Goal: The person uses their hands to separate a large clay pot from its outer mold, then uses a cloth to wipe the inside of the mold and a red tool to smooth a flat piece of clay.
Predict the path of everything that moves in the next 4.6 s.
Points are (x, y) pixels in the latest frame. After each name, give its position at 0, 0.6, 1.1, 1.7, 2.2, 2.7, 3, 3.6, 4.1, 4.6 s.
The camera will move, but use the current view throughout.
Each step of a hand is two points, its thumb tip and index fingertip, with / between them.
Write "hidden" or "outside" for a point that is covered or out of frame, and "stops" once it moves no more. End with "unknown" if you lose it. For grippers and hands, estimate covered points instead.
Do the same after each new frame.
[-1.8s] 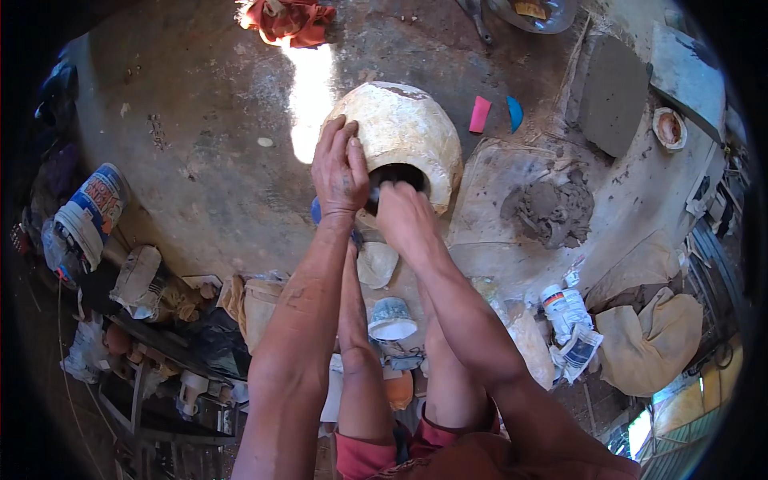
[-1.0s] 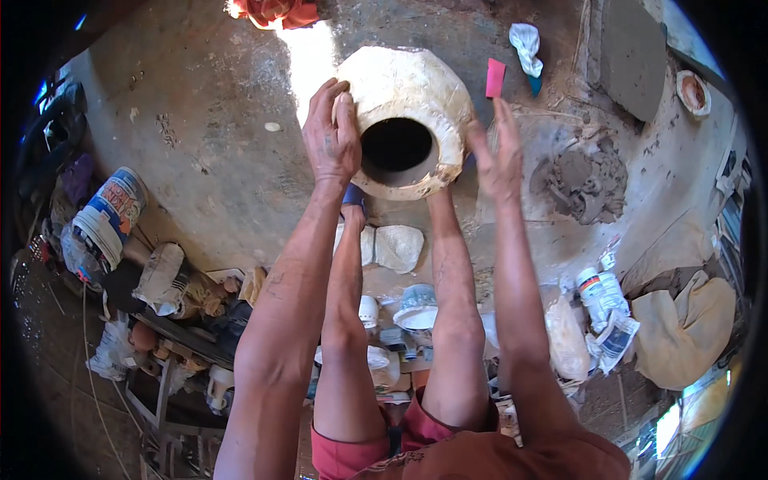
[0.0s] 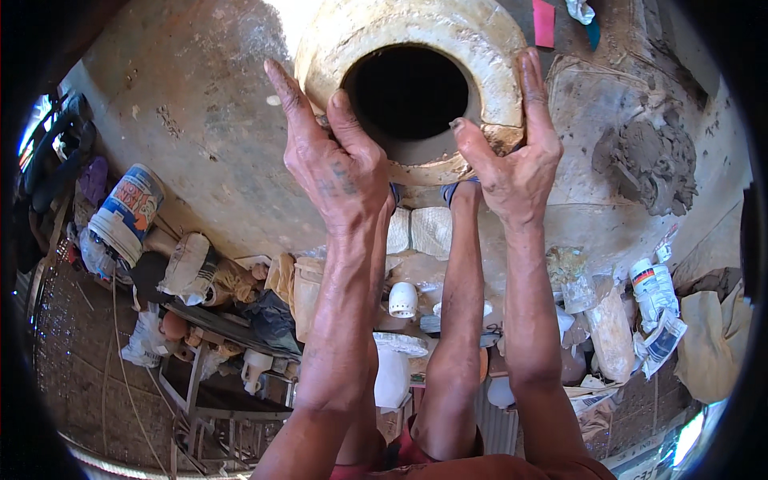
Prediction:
cream plaster mold half with stained interior: (410, 22) (405, 32) (410, 24) (410, 22) (412, 22) (397, 36) (420, 59) stops
cream plaster mold half: (426, 173) (442, 177) (435, 179) (435, 181) (434, 175) (419, 174) (457, 191) (443, 201) (433, 204) (430, 202)
large unfired clay pot: (410, 106) (424, 106) (420, 107) (423, 105) (425, 115) (410, 125) (447, 148) (439, 161) (435, 161) (434, 152)
left hand: (335, 98)/(265, 69) (339, 92)/(254, 67) (341, 95)/(262, 59) (338, 92)/(268, 49) (353, 105)/(319, 73) (250, 73)/(278, 76) (313, 45)/(354, 48) (320, 39)/(354, 42) (315, 34)/(346, 40) (321, 28)/(347, 33)
right hand: (469, 125)/(527, 56) (478, 131)/(535, 55) (471, 136)/(547, 59) (471, 138)/(553, 63) (464, 140)/(535, 62) outside (503, 5)/(488, 20) outside/(471, 11) outside/(468, 9) outside/(462, 2)

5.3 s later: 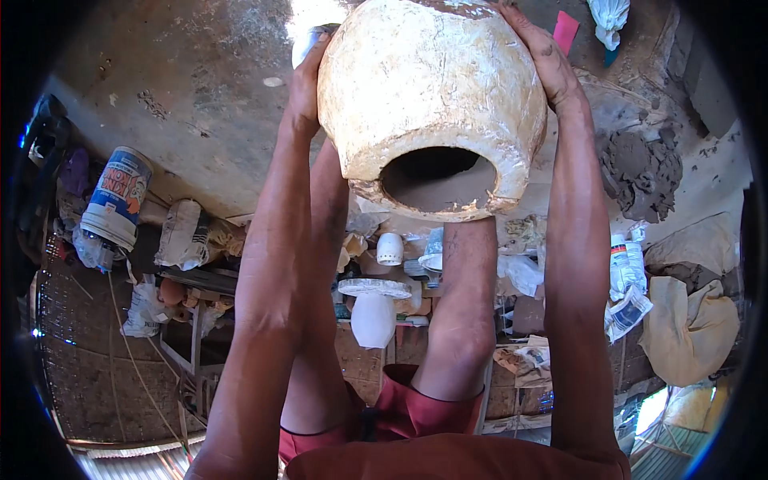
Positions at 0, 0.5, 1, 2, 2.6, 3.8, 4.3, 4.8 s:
cream plaster mold half with stained interior: (432, 78) (406, 88) (405, 82) (433, 75) (430, 71) outside outside outside
large unfired clay pot: (439, 180) (449, 174) (462, 168) (433, 86) stops
left hand: (321, 35)/(347, 28) (329, 163)/(370, 116) (312, 127)/(361, 88) outside/(384, 10) (340, 14)/(371, 28) unknown
right hand: (505, 3)/(483, 12) (314, 12)/outside (370, 0)/outside (548, 51)/(512, 43) (539, 47)/(502, 44) unknown

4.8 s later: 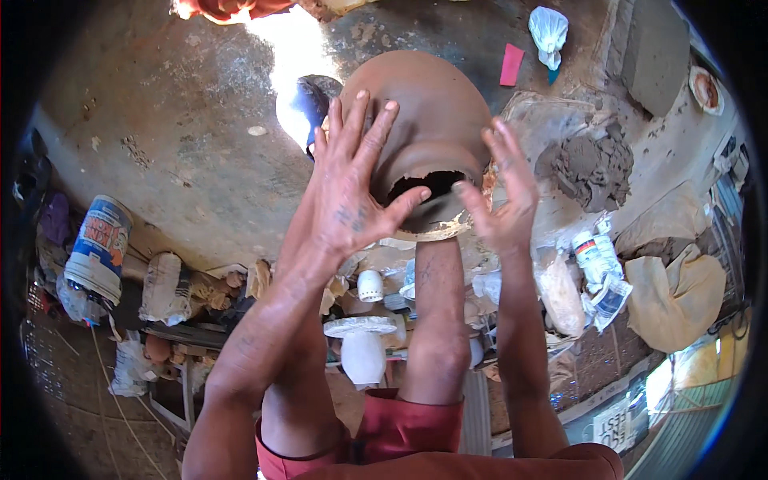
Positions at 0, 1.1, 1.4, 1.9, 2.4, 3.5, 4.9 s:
cream plaster mold half: (438, 230) (476, 213) (469, 212) (465, 213) (464, 219) (426, 227) (465, 234)
large unfired clay pot: (418, 126) (420, 130) (412, 128) (409, 129) (415, 132) (399, 122) (402, 171)
left hand: (415, 191)/(390, 103) (374, 163)/(384, 91) (364, 165)/(370, 91) (363, 160)/(378, 94) (365, 162)/(384, 93) (328, 54)/(338, 61) (324, 108)/(347, 108)
right hand: (466, 175)/(489, 131) (482, 107)/(488, 72) (475, 110)/(471, 74) (465, 111)/(461, 69) (454, 171)/(484, 99) (493, 95)/(472, 70) (480, 166)/(460, 156)

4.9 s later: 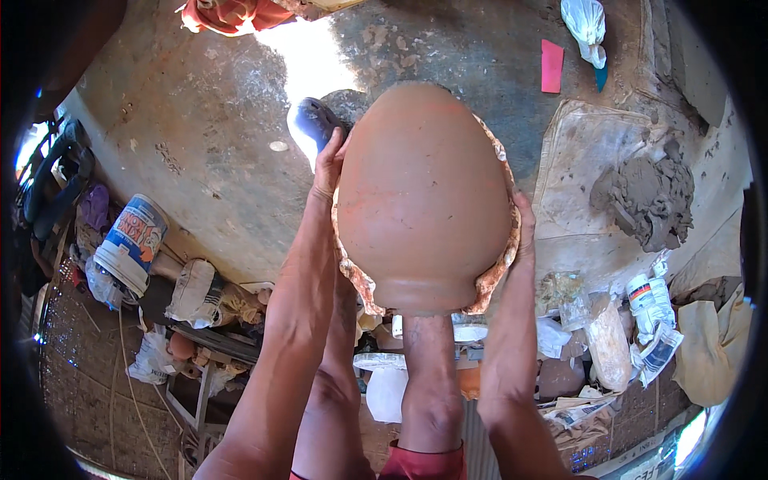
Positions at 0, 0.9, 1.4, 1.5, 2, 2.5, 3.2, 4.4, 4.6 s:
cream plaster mold half: (492, 274) (491, 415) hidden hidden hidden hidden hidden hidden hidden
large unfired clay pot: (425, 198) (223, 268) hidden hidden hidden hidden hidden hidden hidden
left hand: (334, 125)/(364, 126) (55, 204)/(129, 138) unknown
right hand: (513, 190)/(492, 179) (567, 235)/(491, 194) unknown

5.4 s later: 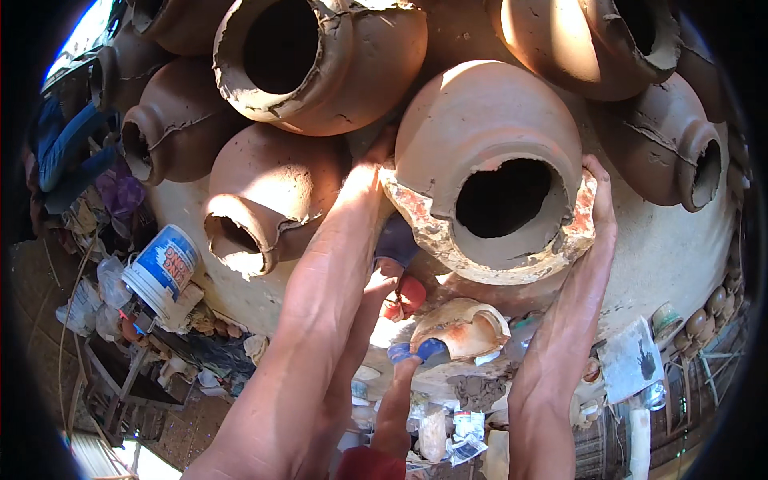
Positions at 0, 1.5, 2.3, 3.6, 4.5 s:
cream plaster mold half: (492, 269) (497, 262) (496, 272) (477, 223) (477, 223)
large unfired clay pot: (490, 158) (493, 149) (494, 156) (525, 203) (525, 203)
left hand: (408, 109)/(423, 116) (405, 108)/(419, 114) (395, 112)/(411, 115) (384, 183)/(399, 190) (365, 331)/(352, 302)
right hand: (582, 153)/(565, 157) (580, 143)/(559, 149) (579, 147)/(558, 152) (580, 204)/(556, 199) (404, 407)/(405, 403)

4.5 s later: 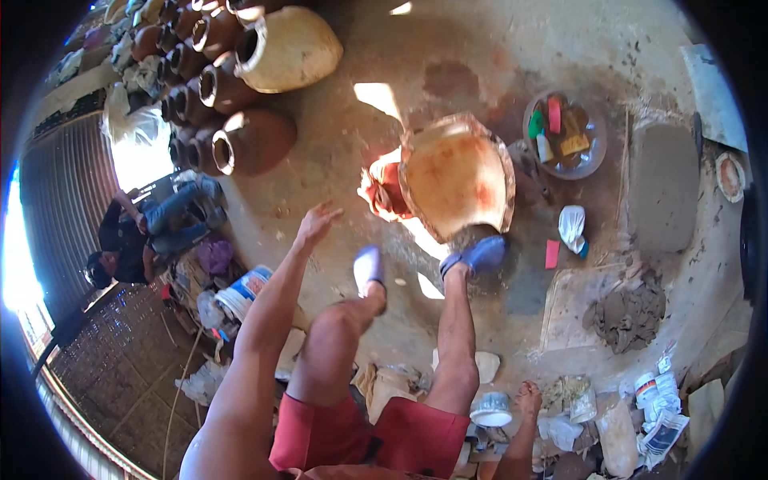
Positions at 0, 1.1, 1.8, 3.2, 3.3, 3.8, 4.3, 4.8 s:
cream plaster mold half with stained interior: (456, 178) (456, 178) (454, 168) (450, 227) (456, 227) (456, 229) (469, 229) (472, 227)
red tied cloth bundle: (384, 188) (448, 277) (466, 192) (434, 215) (439, 210) (436, 181) (490, 178) (491, 218)
left hand: (342, 211)/(333, 201) (448, 313)/(435, 292) (435, 210)/(420, 187) (392, 239)/(420, 222) (396, 239)/(420, 218) (427, 240)/(418, 217) (459, 239)/(422, 219) (456, 247)/(424, 222)
right hand: (522, 384)/(524, 380) (419, 298)/(440, 283) (458, 208)/(463, 188) (439, 242)/(431, 228) (440, 240)/(435, 228) (442, 217)/(446, 206) (482, 216)/(485, 214) (488, 254)/(490, 247)

